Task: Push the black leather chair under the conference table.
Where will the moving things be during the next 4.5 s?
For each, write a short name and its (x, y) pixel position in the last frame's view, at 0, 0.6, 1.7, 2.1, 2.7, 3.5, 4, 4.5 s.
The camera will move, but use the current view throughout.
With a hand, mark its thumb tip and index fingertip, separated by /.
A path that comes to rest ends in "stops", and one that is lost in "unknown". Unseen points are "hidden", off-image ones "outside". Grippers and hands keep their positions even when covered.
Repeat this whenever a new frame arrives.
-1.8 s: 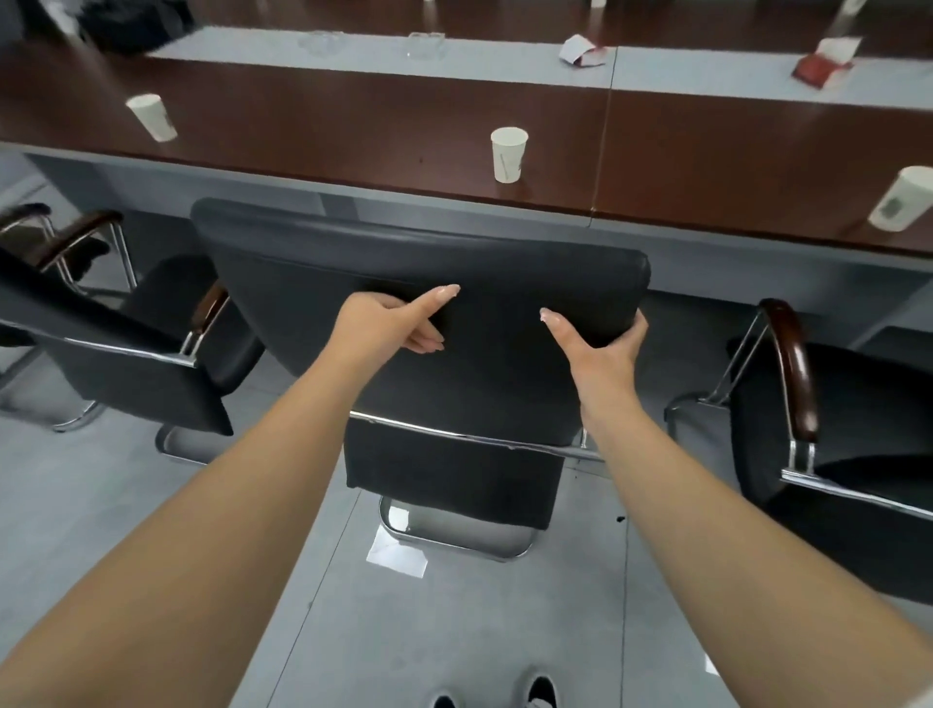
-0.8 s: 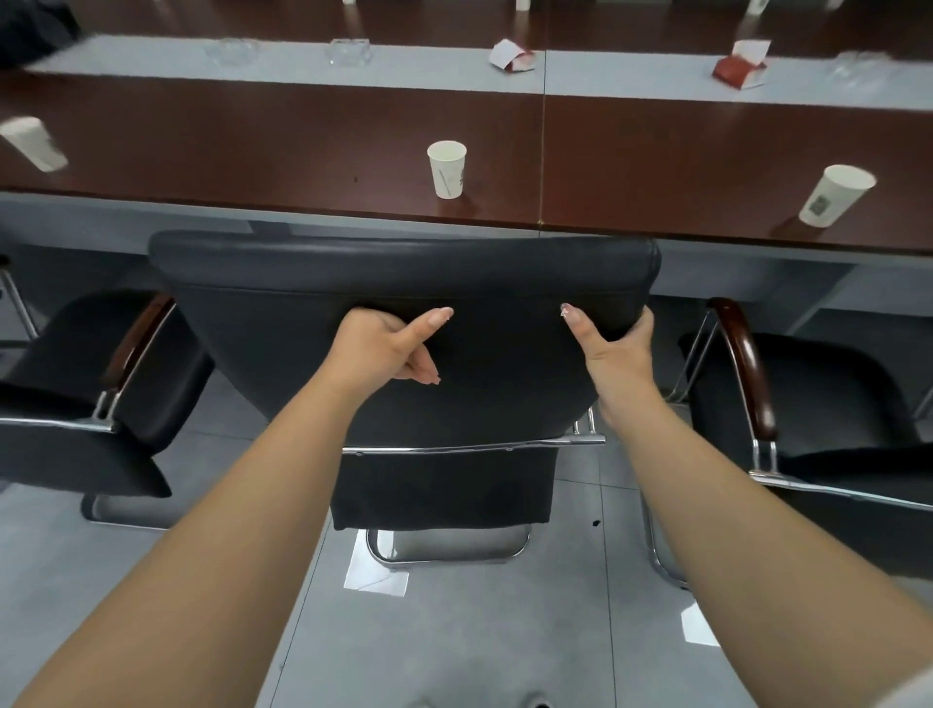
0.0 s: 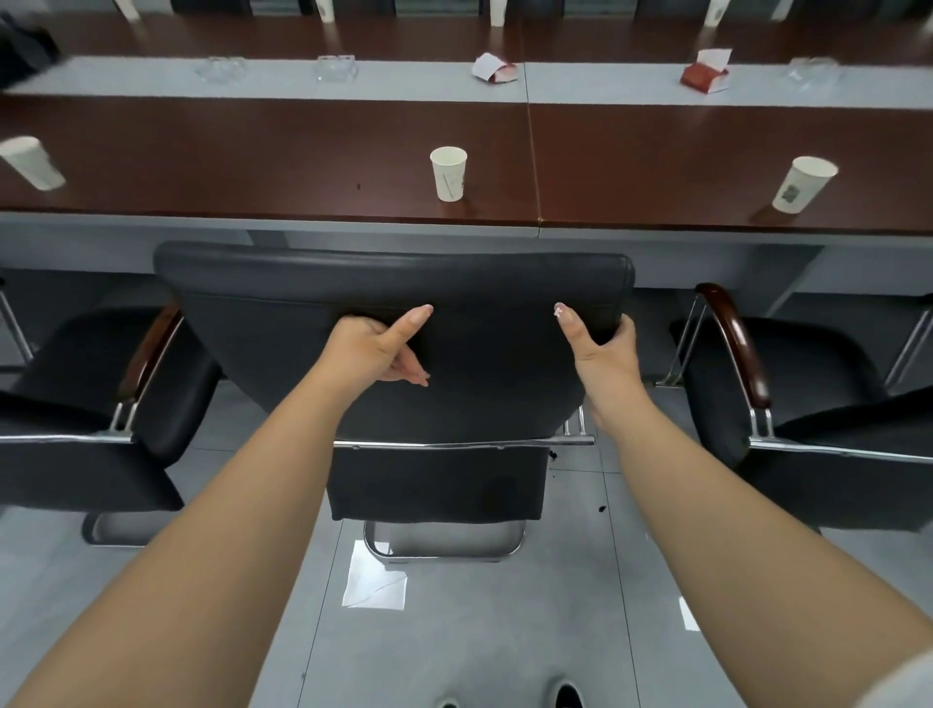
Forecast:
left hand: (426, 300)/(426, 365) (454, 362)/(464, 387) outside outside outside outside outside outside
right hand: (555, 307)/(587, 305) (567, 349)/(599, 338) outside outside outside outside outside outside

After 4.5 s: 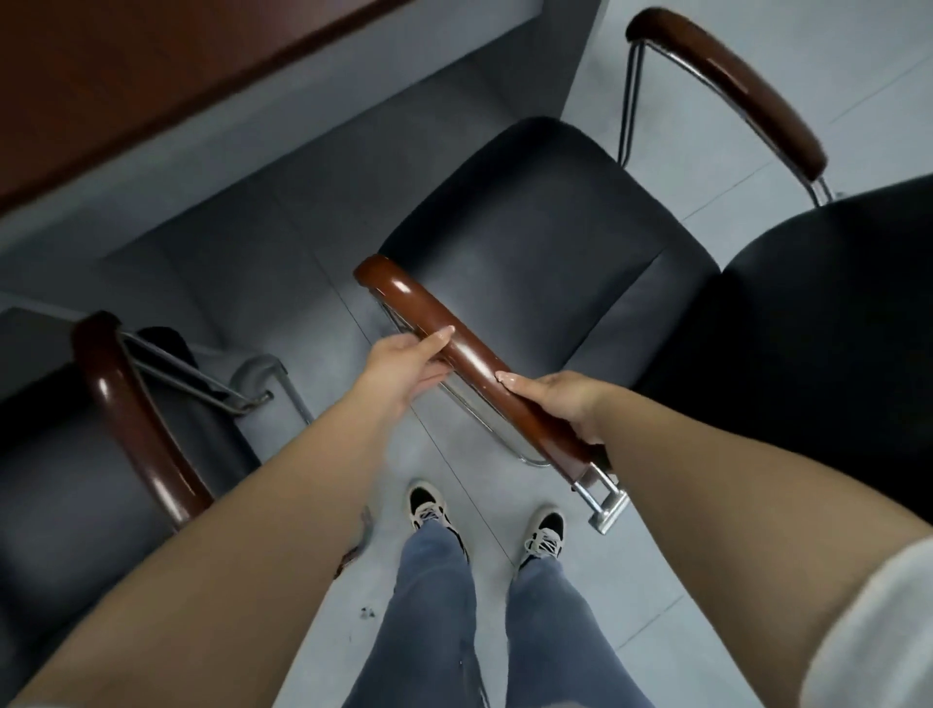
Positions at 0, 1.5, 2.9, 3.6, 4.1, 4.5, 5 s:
black leather chair with wooden armrests: (685, 321) (601, 337) (652, 325) stops
left hand: (453, 330)/(446, 340) (379, 330)/(398, 344) outside outside outside outside outside
right hand: (487, 372)/(509, 412) (407, 367)/(419, 404) outside outside outside outside outside

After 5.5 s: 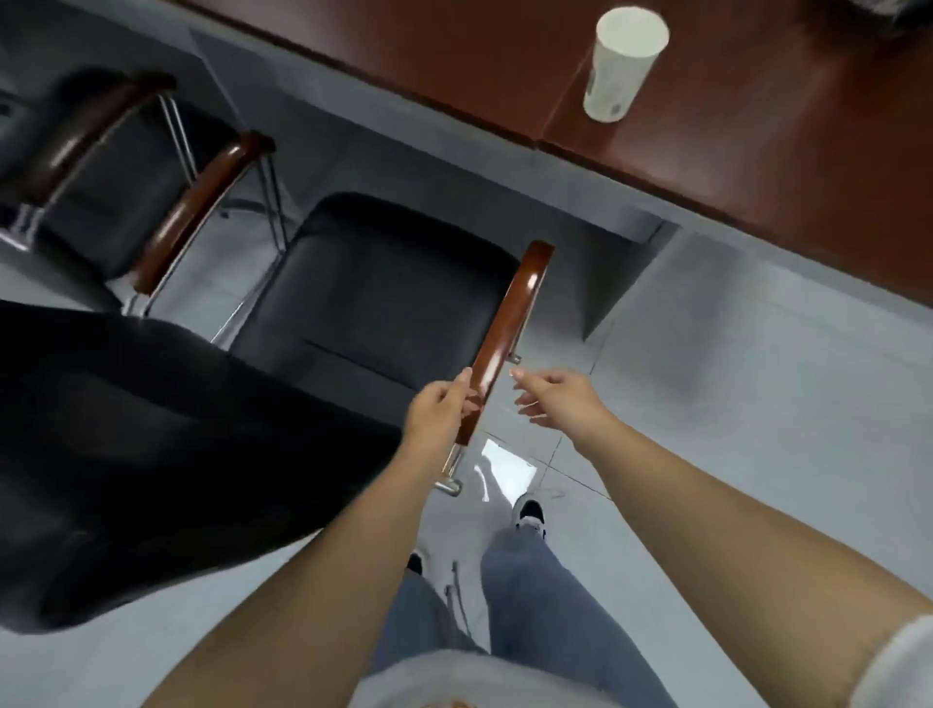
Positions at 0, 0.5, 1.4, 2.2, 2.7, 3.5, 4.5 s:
black leather chair with wooden armrests: (292, 394) (318, 394) (315, 414) (268, 371) (268, 371) (269, 388) (325, 397)
left hand: (466, 366)/(476, 391) (469, 380)/(478, 407) (457, 411)/(465, 434) (346, 582)/(372, 578) outside outside outside
right hand: (511, 364)/(514, 384) (477, 351)/(477, 372) (481, 382)/(479, 401) (429, 527)/(429, 536) outside/(121, 590) outside (189, 643)/(267, 589)

